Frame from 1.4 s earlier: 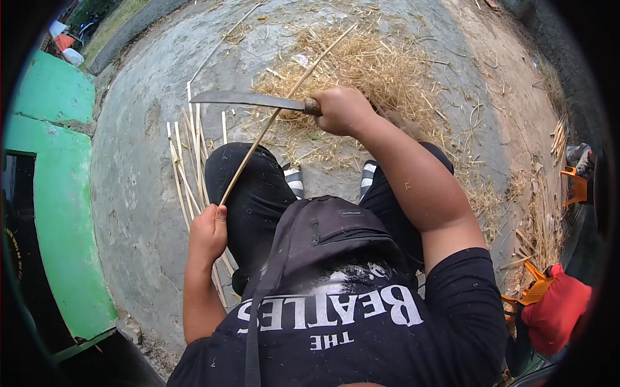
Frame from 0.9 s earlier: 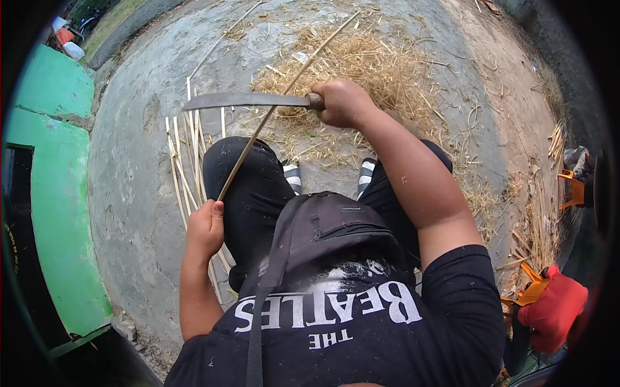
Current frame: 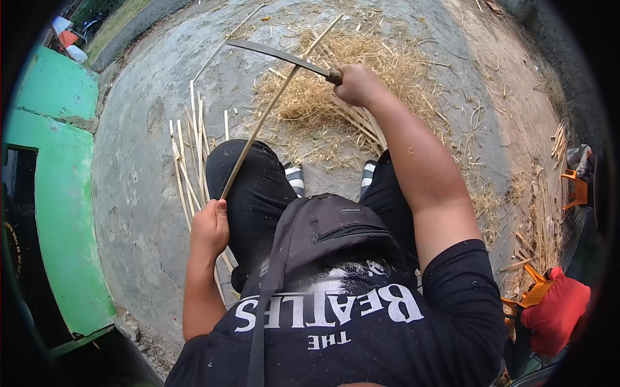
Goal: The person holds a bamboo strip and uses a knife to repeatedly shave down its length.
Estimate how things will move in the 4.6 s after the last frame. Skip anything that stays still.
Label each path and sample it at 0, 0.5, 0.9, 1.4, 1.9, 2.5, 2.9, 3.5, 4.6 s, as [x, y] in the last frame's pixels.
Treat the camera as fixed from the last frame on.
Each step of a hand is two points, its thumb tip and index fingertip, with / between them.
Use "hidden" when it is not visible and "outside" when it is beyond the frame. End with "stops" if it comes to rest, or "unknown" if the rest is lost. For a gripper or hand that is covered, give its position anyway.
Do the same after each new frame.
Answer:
long knife with wooden handle: [289, 58] [301, 46] [284, 69] [265, 92] [263, 94] [263, 89] [275, 75] [262, 85] [290, 72]
long thin bamboo strip: [271, 104] [268, 102] [265, 110] [258, 117] [270, 120] [265, 120] [266, 119] [266, 114] [261, 137]
left hand: [223, 198]/[220, 215] [220, 202]/[216, 219] [217, 222]/[221, 238] [217, 225]/[219, 243] [220, 223]/[217, 238] [223, 222]/[220, 235] [222, 220]/[218, 235] [222, 224]/[218, 238] [211, 244]/[211, 256]
right hand: [339, 87]/[338, 82] [345, 80]/[345, 76] [339, 95]/[335, 91] [326, 108]/[322, 103] [321, 109]/[319, 103] [321, 109]/[321, 104] [330, 97]/[330, 92] [324, 107]/[322, 102] [346, 91]/[343, 87]

